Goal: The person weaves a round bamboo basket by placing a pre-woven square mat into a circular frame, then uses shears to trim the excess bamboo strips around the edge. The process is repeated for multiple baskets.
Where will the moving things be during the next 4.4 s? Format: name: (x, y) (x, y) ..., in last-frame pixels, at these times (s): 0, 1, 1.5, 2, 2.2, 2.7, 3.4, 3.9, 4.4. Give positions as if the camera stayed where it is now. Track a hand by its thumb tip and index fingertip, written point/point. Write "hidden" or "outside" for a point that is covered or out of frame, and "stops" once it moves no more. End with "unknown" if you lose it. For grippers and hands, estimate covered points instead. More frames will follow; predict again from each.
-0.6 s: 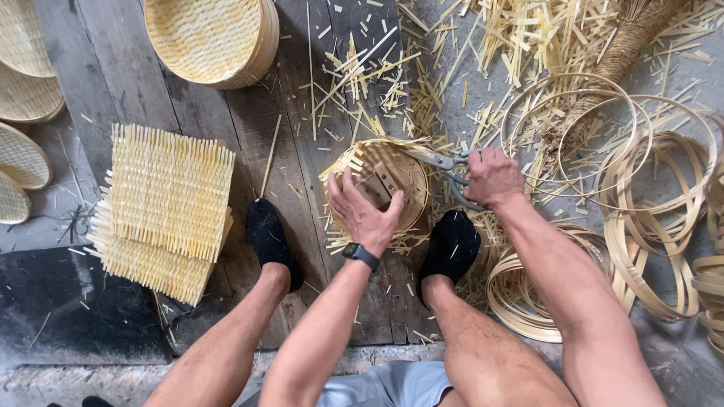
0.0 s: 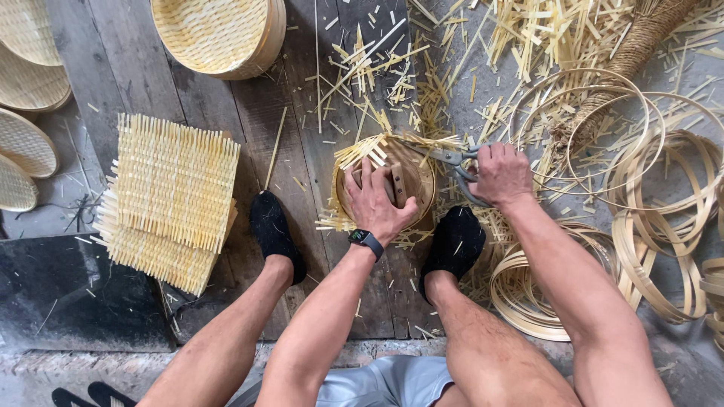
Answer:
metal shears: (458, 158) (453, 168) (441, 159) (437, 158) (449, 161) (466, 180) (479, 158) (486, 129) (483, 132)
round bamboo basket with wooden mold: (386, 184) (386, 186) (385, 190) (377, 187) (373, 188) (379, 192) (379, 195) (384, 193) (399, 197)
thin bamboo hoop: (579, 129) (579, 129) (579, 129) (579, 129) (579, 129) (579, 129) (579, 129) (582, 129) (500, 157)
woven bamboo offcut strip: (379, 147) (441, 147) (431, 135) (432, 137) (437, 140) (461, 140) (457, 126) hidden hidden
left hand: (411, 201)/(388, 165) (396, 215)/(383, 159) (378, 225)/(402, 170) (394, 204)/(359, 159) (383, 213)/(366, 160) (376, 219)/(388, 172) (373, 219)/(401, 186) (379, 163)/(364, 141) (407, 159)/(397, 146)
right hand: (473, 165)/(489, 160) (456, 169)/(481, 159) (453, 174)/(480, 158) (446, 173)/(474, 163) (468, 159)/(481, 165) (460, 167)/(484, 169) (488, 152)/(499, 161) (467, 166)/(484, 151) (437, 181)/(441, 180)

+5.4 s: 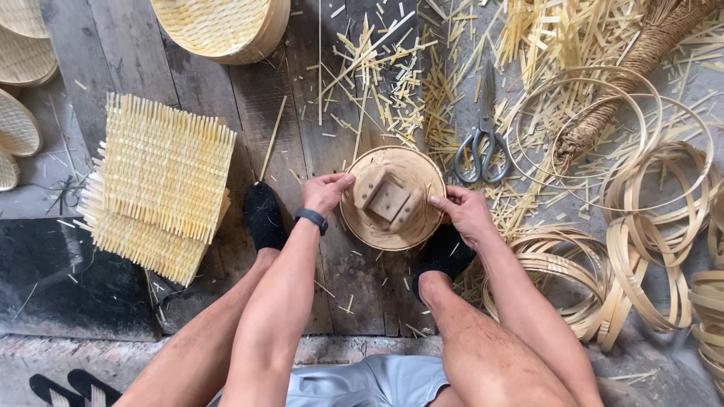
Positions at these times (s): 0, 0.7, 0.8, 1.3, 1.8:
round bamboo basket with wooden mold: (393, 198) (390, 184) (390, 183) (385, 174) (410, 179)
thin bamboo hoop: (393, 198) (389, 184) (389, 184) (383, 174) (402, 177)
left hand: (348, 177)/(345, 175) (356, 214)/(364, 211) (358, 213)/(366, 211) (340, 203)/(343, 188) (385, 213)/(369, 190)
right hand: (434, 198)/(432, 192) (427, 207)/(425, 201) (426, 207)/(424, 198) (418, 191)/(442, 164) (442, 186)/(417, 181)

